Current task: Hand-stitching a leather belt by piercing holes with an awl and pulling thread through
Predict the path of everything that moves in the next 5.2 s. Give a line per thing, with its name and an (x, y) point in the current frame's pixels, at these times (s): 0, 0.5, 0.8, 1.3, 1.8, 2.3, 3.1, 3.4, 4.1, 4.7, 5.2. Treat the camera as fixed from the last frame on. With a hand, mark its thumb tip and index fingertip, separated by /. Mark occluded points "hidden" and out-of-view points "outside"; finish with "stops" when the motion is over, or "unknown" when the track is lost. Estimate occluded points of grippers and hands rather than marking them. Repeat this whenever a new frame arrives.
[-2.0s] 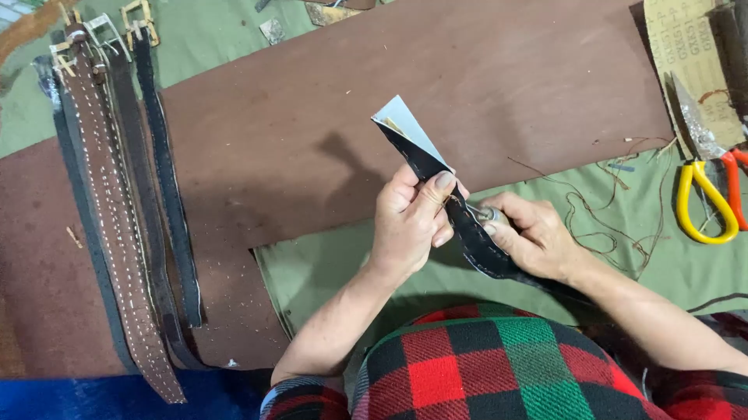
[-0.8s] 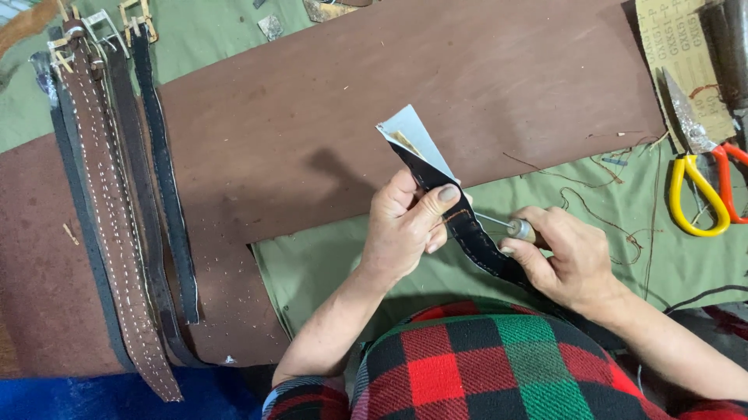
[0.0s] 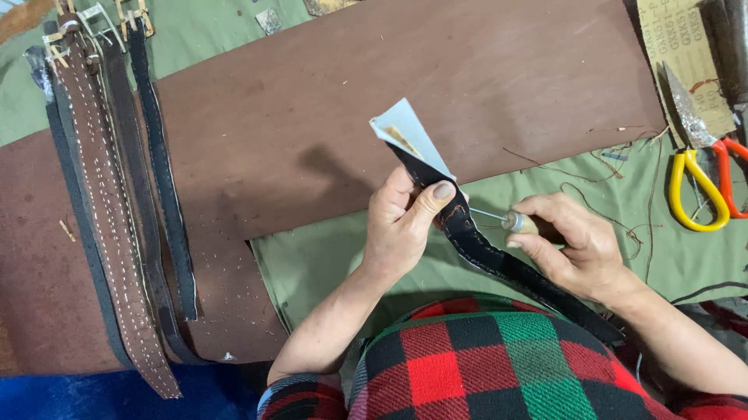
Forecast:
black leather strip with pale lining: (482, 253) (477, 261) (472, 267) (467, 274) (465, 269) (465, 270) (468, 266) (465, 270) (462, 267) (480, 240) (467, 187)
wooden-handled awl: (518, 223) (509, 220) (509, 231) (516, 223) (513, 214) (516, 199) (513, 223) (510, 222) (498, 215) (476, 198) (444, 157)
left hand: (449, 186)/(449, 182) (451, 188)/(450, 191) (443, 190)/(451, 189) (444, 195)/(456, 209) (433, 188)/(444, 194) (444, 195)/(455, 193) (446, 193)/(452, 190) (445, 194)/(451, 187) (441, 191)/(440, 181) (449, 178)/(443, 182) (433, 156)/(432, 158)
right hand: (511, 239)/(515, 214) (499, 240)/(504, 213) (512, 250)/(500, 226) (510, 246)/(517, 207) (504, 233)/(517, 199) (519, 192)/(525, 188) (519, 227)/(500, 218) (505, 241)/(502, 213) (482, 233)/(493, 204) (481, 201)/(462, 191) (443, 190)/(458, 167)

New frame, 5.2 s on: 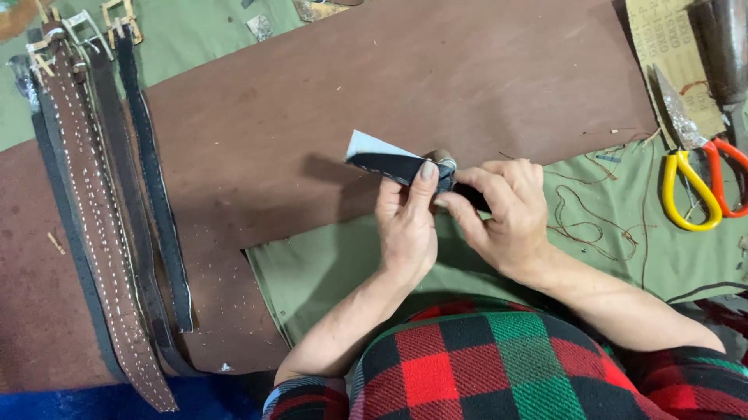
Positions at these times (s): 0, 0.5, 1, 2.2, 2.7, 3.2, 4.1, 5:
black leather strip with pale lining: (467, 192) (489, 219) (489, 250) (466, 279) (469, 280) (450, 269) (444, 263) (381, 142)
wooden-handled awl: (443, 162) (466, 165) (475, 192) (490, 240) (488, 225) (497, 235) (495, 167) (495, 167)
long reddish-brown thread: (584, 210) (587, 210) (477, 222) (584, 210) (581, 208) (453, 210) (447, 220) (450, 84)
left hand: (433, 161)/(431, 163) (449, 171)/(444, 177) (456, 177)/(451, 180) (443, 195)/(438, 205) (450, 204)/(444, 208) (406, 189)/(406, 194) (403, 188)/(408, 182) (282, 54)/(287, 55)
right hand: (442, 195)/(457, 173) (478, 189)/(480, 191) (493, 209)/(491, 217) (500, 243)/(475, 247) (478, 243)/(487, 210) (502, 246)/(485, 236) (456, 225)/(458, 202) (597, 101)/(583, 102)

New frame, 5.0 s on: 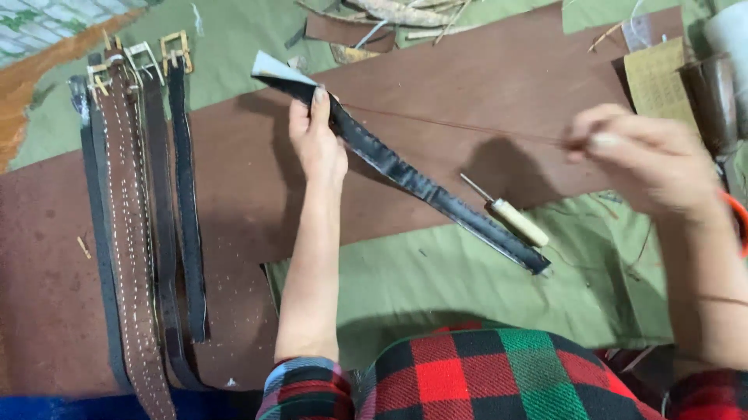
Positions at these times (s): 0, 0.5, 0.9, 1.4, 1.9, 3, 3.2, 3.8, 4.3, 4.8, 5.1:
black leather strip with pale lining: (400, 173) (437, 178) (471, 184) (466, 174) (462, 170) (427, 132) (427, 132) (434, 143) (498, 202) (411, 104) (414, 103)
wooden-handled awl: (507, 212) (507, 212) (507, 212) (507, 212) (505, 193) (438, 136) (437, 134) (440, 142) (455, 148) hidden hidden
long reddish-brown thread: (467, 127) (544, 106) (544, 106) (533, 103) (532, 112) stops
left hand: (319, 92)/(323, 93) (364, 96)/(361, 103) (405, 98)/(404, 103) (409, 96)/(413, 98) (405, 97)/(411, 108) (408, 98)/(413, 108) (409, 99)/(413, 108) (420, 105)/(421, 105) stops
right hand: (598, 148)/(585, 149) (669, 93)/(661, 88) (445, 108)/(444, 96) (418, 108)/(422, 107) (502, 206)/(503, 182) (442, 150)/(431, 124) (439, 145)/(427, 122) (451, 153)/(440, 122) (443, 137)/(428, 116) (444, 159)/(428, 120) (438, 152)/(425, 124)

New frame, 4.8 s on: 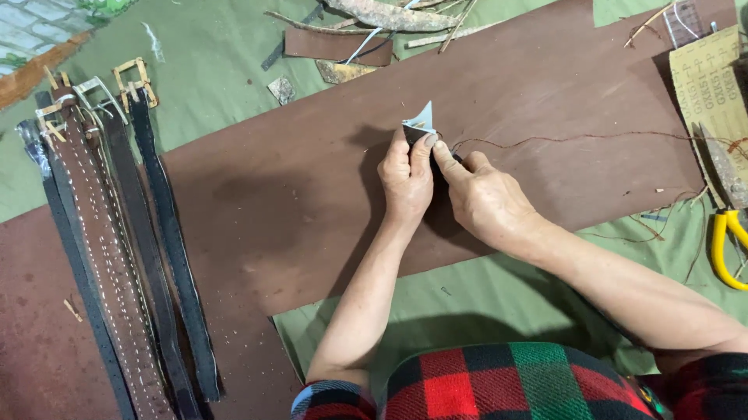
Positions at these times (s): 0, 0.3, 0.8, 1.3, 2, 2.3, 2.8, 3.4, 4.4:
black leather strip with pale lining: (418, 131) (422, 130) (495, 213) (490, 210) (486, 216) (487, 216) (492, 221) (482, 217) (507, 190)
wooden-handled awl: hidden hidden hidden hidden (418, 199) (420, 200) (419, 200) (423, 200) (432, 192)
long reddish-brown thread: (567, 139) (567, 139) (567, 139) (567, 139) (563, 138) (567, 138) (589, 137) (582, 138) (559, 135)
left hand: (431, 135)/(425, 132) (433, 137)/(427, 135) (416, 137)/(417, 133) (414, 136)/(416, 131) (411, 132)/(420, 126) (415, 134)/(421, 127) (415, 135)/(418, 129) (411, 132)/(417, 127) (418, 134)/(417, 123)
right hand: (460, 188)/(438, 145) (453, 181)/(435, 150) (424, 181)/(421, 150) (420, 187)/(424, 145) (435, 155)/(421, 132) (437, 135)/(433, 132) (422, 120)/(420, 124) (460, 115)/(469, 108) (415, 199)/(430, 191)

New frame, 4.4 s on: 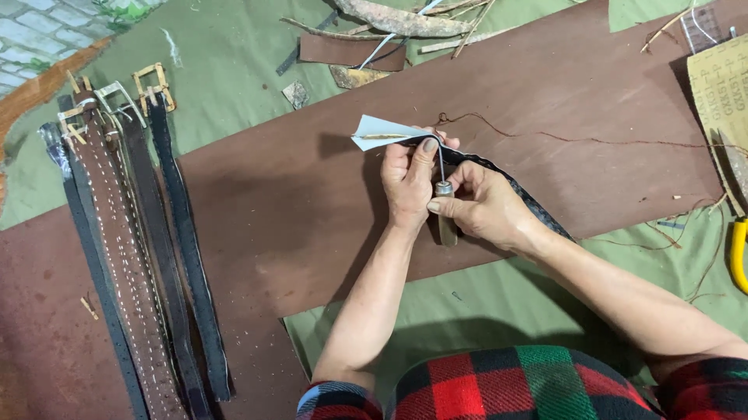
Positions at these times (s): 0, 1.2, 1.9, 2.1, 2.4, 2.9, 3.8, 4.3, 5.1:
black leather strip with pale lining: (520, 195) (457, 161) (522, 211) (521, 214) (521, 215) (521, 214) (522, 217) (536, 221) (520, 216)
wooden-handled awl: (444, 196) (434, 204) (433, 204) (432, 204) (432, 203) (433, 203) (443, 205) (448, 200) (454, 224)
long reddish-brown thread: (573, 140) (573, 140) (456, 144) (450, 142) (449, 141) (450, 140) (615, 142) (589, 147) (589, 147)
left hand: (431, 138)/(430, 128) (439, 138)/(442, 132) (438, 143)/(442, 135) (438, 141)/(441, 139) (438, 141)/(438, 133) (439, 142)/(435, 127) (438, 137)/(439, 131) (436, 137)/(439, 130) (429, 138)/(429, 134)
right hand: (427, 203)/(443, 196) (471, 173)/(487, 171) (459, 133)/(451, 137) (452, 132)/(445, 138) (447, 132)/(444, 140) (444, 130)/(444, 139) (456, 141)/(459, 144) (446, 208)/(454, 183) (443, 193)/(434, 211)

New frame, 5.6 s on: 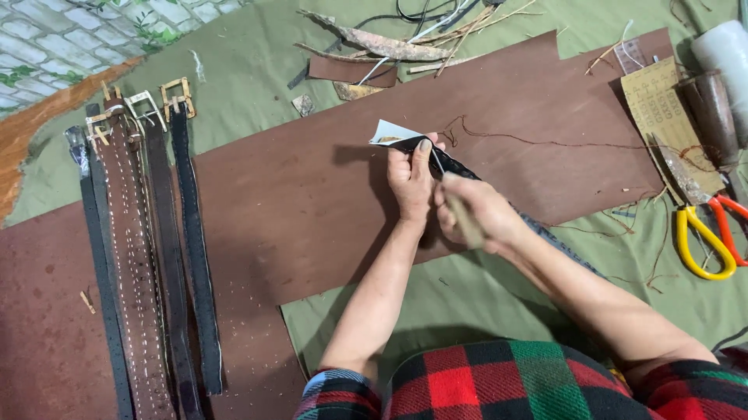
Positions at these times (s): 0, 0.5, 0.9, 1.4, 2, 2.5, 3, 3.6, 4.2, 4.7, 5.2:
black leather strip with pale lining: (462, 173) (506, 208) (457, 163) (446, 158) (417, 135) (443, 158) (448, 160) (455, 165) (487, 188) (514, 207) (519, 210)
wooden-handled awl: (458, 208) (449, 199) (468, 200) (470, 170) (449, 146) (474, 156) (482, 144) (485, 148) (531, 262) hidden hidden
long reddish-brown thread: (552, 144) (552, 144) (552, 144) (552, 144) (549, 143) (552, 143) (552, 143) (555, 143) (471, 193) (515, 191) (548, 189)
right hand: (443, 181)/(435, 199) (439, 198)/(446, 203) (455, 176)/(446, 195) (453, 170)/(455, 169) (445, 147)/(451, 153) (455, 152)/(454, 142) (455, 139)/(454, 139) (463, 137)/(459, 144) (499, 233)/(498, 240) unknown

